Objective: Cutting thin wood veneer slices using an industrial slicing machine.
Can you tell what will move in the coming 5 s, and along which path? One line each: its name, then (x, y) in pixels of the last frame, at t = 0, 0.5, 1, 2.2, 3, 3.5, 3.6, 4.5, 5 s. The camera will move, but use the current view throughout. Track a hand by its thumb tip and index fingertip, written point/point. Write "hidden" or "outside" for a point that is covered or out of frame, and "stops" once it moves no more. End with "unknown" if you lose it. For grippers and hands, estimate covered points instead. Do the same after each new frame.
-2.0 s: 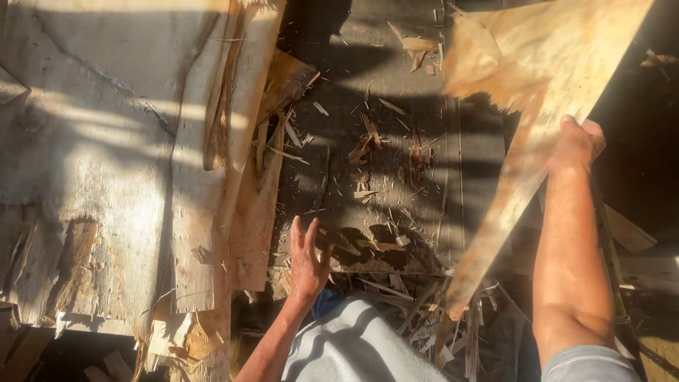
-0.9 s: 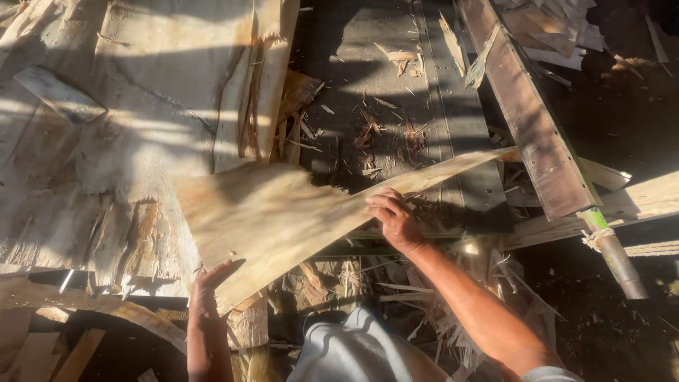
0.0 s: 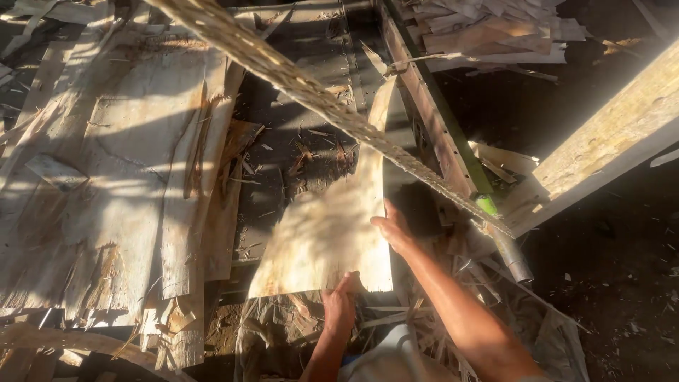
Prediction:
broad veneer sheet: (334, 228) (389, 185) (364, 190) (362, 210) (339, 199) (347, 209) (354, 212) (392, 177) (392, 164)
cutter blade with green lever handle: (437, 117) (437, 117) (437, 117) (437, 117) (437, 117) (437, 117) (437, 117) (470, 107) (463, 121)
left hand: (346, 289)/(347, 273) (385, 259)/(391, 260) (368, 268)/(372, 264) (375, 269)/(354, 257) (318, 232)/(328, 234) (312, 244)/(337, 244) (299, 256)/(326, 259) (361, 211)/(355, 204) (364, 199)/(356, 187)
right hand: (373, 220)/(383, 198) (430, 203)/(434, 189) (402, 203)/(408, 193) (392, 199)/(406, 187) (401, 240)/(407, 221) (431, 247)/(436, 238) (443, 247)/(448, 239) (523, 221)/(509, 204) (501, 245)/(501, 219)

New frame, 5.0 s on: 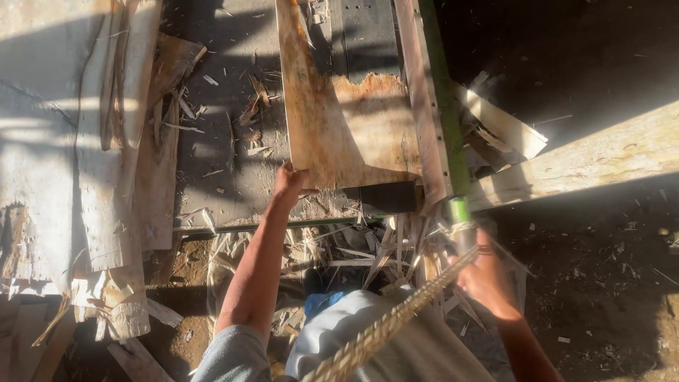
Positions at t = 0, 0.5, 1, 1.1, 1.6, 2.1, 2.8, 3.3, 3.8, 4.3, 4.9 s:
broad veneer sheet: (348, 127) (341, 125) (313, 152) (302, 168) (287, 183) (291, 179) (205, 186) (210, 148) (233, 149) (238, 178) (230, 172)
cutter blade with green lever handle: (431, 101) (426, 93) (410, 83) (412, 88) (397, 91) (402, 89) (412, 100) (398, 80) (386, 100) (368, 93) (375, 102)
left hand: (308, 171)/(301, 153) (302, 172)/(306, 168) (271, 193)/(271, 189) (246, 209)/(240, 195) (241, 226)/(225, 226) (235, 227)/(219, 225) (115, 192)/(104, 178) (138, 124)/(133, 109) (167, 135)/(171, 131) (180, 205)/(175, 206) (181, 216)/(183, 215)
right hand: (449, 257)/(459, 223) (447, 257)/(461, 243) (451, 259)/(455, 239) (448, 260)/(454, 241) (447, 260)/(453, 238) (452, 256)/(457, 242) (441, 260)/(449, 240) (461, 267)/(473, 241) (414, 267)/(422, 251) (421, 262)/(433, 255) (423, 253)/(433, 241)

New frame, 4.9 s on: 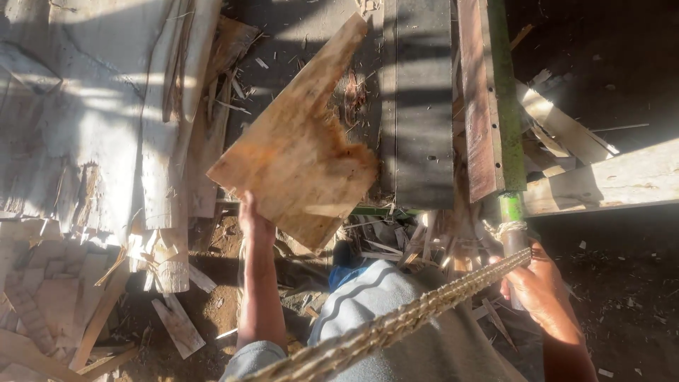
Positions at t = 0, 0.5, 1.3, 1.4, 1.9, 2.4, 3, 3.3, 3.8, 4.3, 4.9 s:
broad veneer sheet: (297, 159) (300, 159) (324, 142) (321, 152) (323, 155) (315, 151) (321, 180) (319, 178) (332, 197) (342, 201) (358, 200)
cutter blade with green lever handle: (488, 101) (487, 91) (494, 105) (492, 106) (491, 103) (487, 101) (499, 112) (499, 116) (499, 121) (504, 123) (508, 124)
left hand: (251, 196)/(251, 195) (262, 200)/(245, 187) (279, 174)/(263, 161) (270, 175)/(258, 160) (322, 232)/(299, 190) (260, 196)/(261, 190) (265, 203)/(261, 207) (275, 207)/(271, 207) (279, 201)/(277, 194) (280, 207)/(276, 194) (294, 209)/(289, 190)

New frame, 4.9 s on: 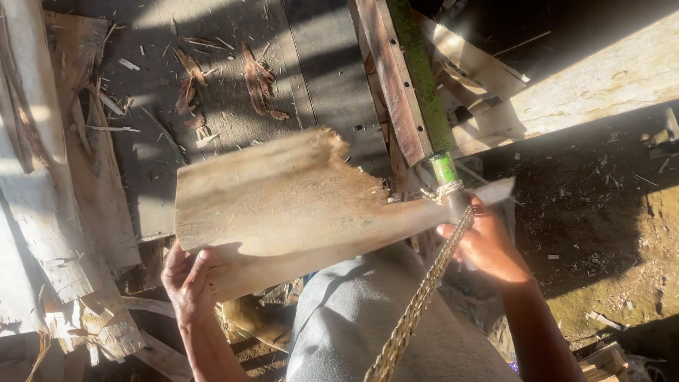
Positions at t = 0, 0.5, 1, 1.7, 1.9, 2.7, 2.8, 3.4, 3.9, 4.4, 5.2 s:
broad veneer sheet: (278, 210) (332, 172) (331, 156) (332, 156) (327, 154) (326, 156) (325, 142) (325, 155) (324, 157) (315, 199) outside
cutter blade with green lever handle: (403, 80) (398, 87) (402, 94) (398, 103) (394, 98) (394, 29) (390, 40) (391, 63) (390, 64) (398, 75) (398, 75)
left hand: (207, 249)/(194, 230) (284, 215)/(268, 200) (290, 190)/(270, 174) (291, 191)/(273, 176) (289, 193)/(279, 182) (288, 187)/(286, 184) (288, 188)/(286, 183) (287, 192)/(282, 185) (289, 200)/(283, 191) (274, 249)/(273, 240) (35, 371)/(33, 357)
right hand: (440, 229)/(443, 202) (435, 227)/(441, 203) (435, 229)/(448, 201) (431, 227)/(442, 212) (429, 225)/(436, 206) (479, 201)/(490, 176) (446, 211)/(461, 188) (442, 225)/(446, 223) (457, 225)/(448, 214) (390, 253)/(396, 234) (342, 286)/(350, 295)

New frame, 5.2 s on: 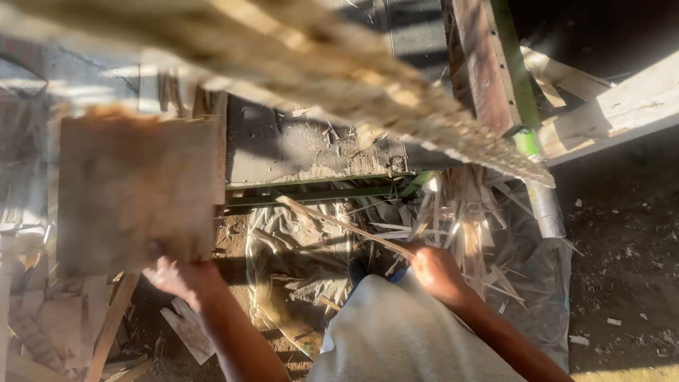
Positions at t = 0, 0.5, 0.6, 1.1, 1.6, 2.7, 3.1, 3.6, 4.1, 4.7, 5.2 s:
broad veneer sheet: (138, 191) outside (86, 293) (363, 192) (400, 128) (404, 93) (393, 86) (376, 97) (349, 125) (322, 134) (338, 177)
cutter blade with green lever handle: (493, 69) (493, 69) (493, 69) (493, 69) (493, 69) (483, 3) (454, 33) (470, 19) outside outside (453, 17)
narrow veneer strip: (345, 225) (206, 109) (222, 98) (224, 104) stops
left hand: (155, 243)/(149, 238) (116, 362)/(111, 356) (148, 337)/(147, 331) (294, 205)/(287, 191) (373, 152)/(365, 148) (378, 113)/(368, 111) (372, 110)/(368, 115) (351, 128)/(353, 129) (330, 160)/(321, 150) (308, 177)/(305, 169) (308, 200)/(303, 187)
right hand: (407, 255)/(414, 266) (233, 145)/(221, 111) (268, 171)/(258, 152) (419, 194)/(415, 189) (565, 173)/(523, 170) (540, 160)/(545, 149) (486, 195)/(488, 193) (502, 181)/(508, 178) (532, 160)/(515, 154) (526, 157)/(508, 148) unknown

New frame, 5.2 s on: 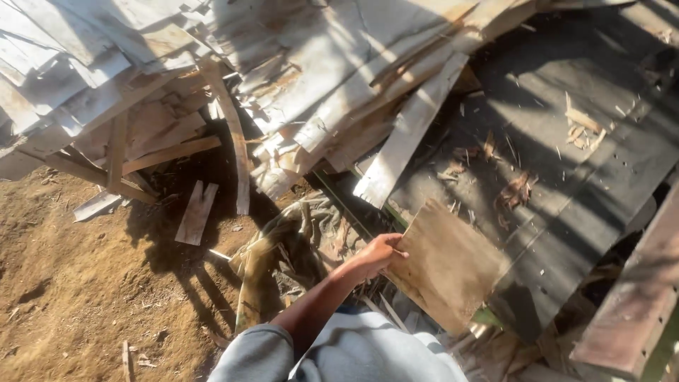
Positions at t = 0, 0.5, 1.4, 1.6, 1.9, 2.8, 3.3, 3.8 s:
cutter blade with green lever handle: (637, 286) (637, 286) (637, 286) (637, 286) (637, 286) outside outside (647, 318)
narrow veneer strip: (412, 129) (412, 129) (430, 155) (443, 189) (501, 233) (575, 275) stops
left hand: (409, 252)/(414, 240) (357, 87)/(345, 75) (393, 238)/(387, 232) (410, 282)/(412, 265) (437, 307)/(442, 296) (528, 337)/(541, 301) (540, 335)/(552, 303) (539, 332)/(553, 304)

